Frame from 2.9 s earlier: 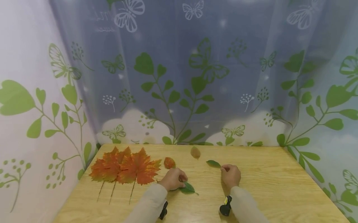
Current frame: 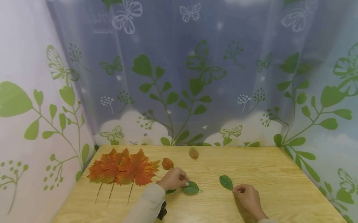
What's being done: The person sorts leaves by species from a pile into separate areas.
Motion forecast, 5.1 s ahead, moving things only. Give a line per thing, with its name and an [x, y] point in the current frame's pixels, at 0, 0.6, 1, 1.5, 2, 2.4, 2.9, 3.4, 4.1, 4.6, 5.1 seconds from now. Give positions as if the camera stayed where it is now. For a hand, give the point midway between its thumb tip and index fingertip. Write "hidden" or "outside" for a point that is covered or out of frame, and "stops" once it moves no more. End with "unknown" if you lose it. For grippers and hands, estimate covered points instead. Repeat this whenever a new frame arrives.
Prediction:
small green leaf: [191, 188] [203, 187] [215, 188] [222, 183] stops
left hand: [189, 180] [199, 177] [210, 178] [215, 172] [215, 175] [220, 182] [224, 191] [224, 189] [196, 181] [167, 189] [165, 192]

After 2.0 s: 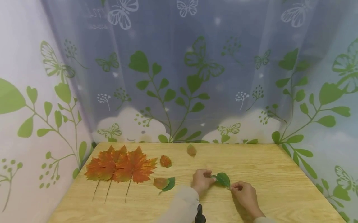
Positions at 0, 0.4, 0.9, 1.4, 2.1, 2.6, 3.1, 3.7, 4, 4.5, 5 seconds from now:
small green leaf: [170, 183] [170, 183] [170, 183] [170, 183] [170, 183] [170, 183] [169, 184] [170, 186] [170, 186] [176, 181] [194, 174]
left hand: [213, 172] [217, 180] [221, 189] [222, 186] [194, 178] [165, 187] [163, 190] [163, 189] [162, 189] [169, 182] [186, 175]

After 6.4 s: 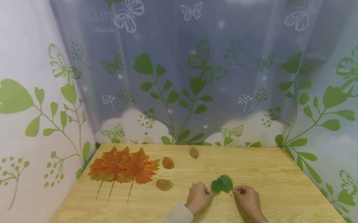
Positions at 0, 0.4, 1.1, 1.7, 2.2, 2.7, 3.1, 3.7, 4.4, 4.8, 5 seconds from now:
left hand: [210, 192] [212, 192] [220, 194] [222, 199] [225, 200] [219, 193] [190, 180] [160, 178] stops

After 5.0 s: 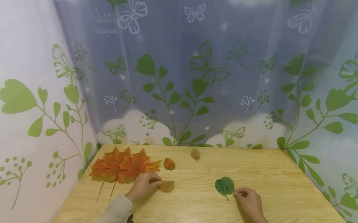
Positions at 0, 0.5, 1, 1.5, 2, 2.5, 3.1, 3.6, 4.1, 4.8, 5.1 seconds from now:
small orange-green leaf: [167, 185] [172, 176] [177, 175] [181, 178] [183, 177] [177, 183] [174, 183] stops
left hand: [164, 178] [168, 176] [176, 174] [178, 173] [181, 178] [179, 184] [177, 186] [175, 188] stops
right hand: [232, 189] [232, 189] [232, 189] [232, 189] [232, 189] [232, 189] [232, 189] [232, 189] [233, 189] [205, 165] [186, 160]

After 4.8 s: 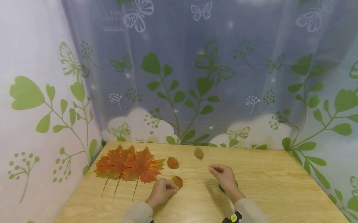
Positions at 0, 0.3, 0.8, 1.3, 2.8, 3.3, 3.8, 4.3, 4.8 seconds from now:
small red-orange leaf: [173, 163] [173, 163] [173, 163] [172, 163] [178, 161] [187, 170] [193, 178] [188, 186] [186, 181]
right hand: [208, 164] [190, 160] [181, 160] [178, 161] [183, 158] [192, 163] [195, 167] [188, 174] [186, 170]

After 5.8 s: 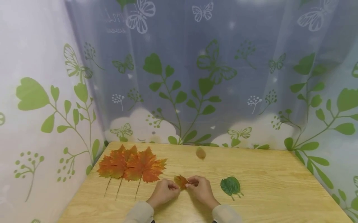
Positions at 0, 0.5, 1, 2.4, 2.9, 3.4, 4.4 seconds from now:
right hand: [186, 179] [190, 174] [204, 157] [202, 155] [201, 156] [203, 155] [204, 159]

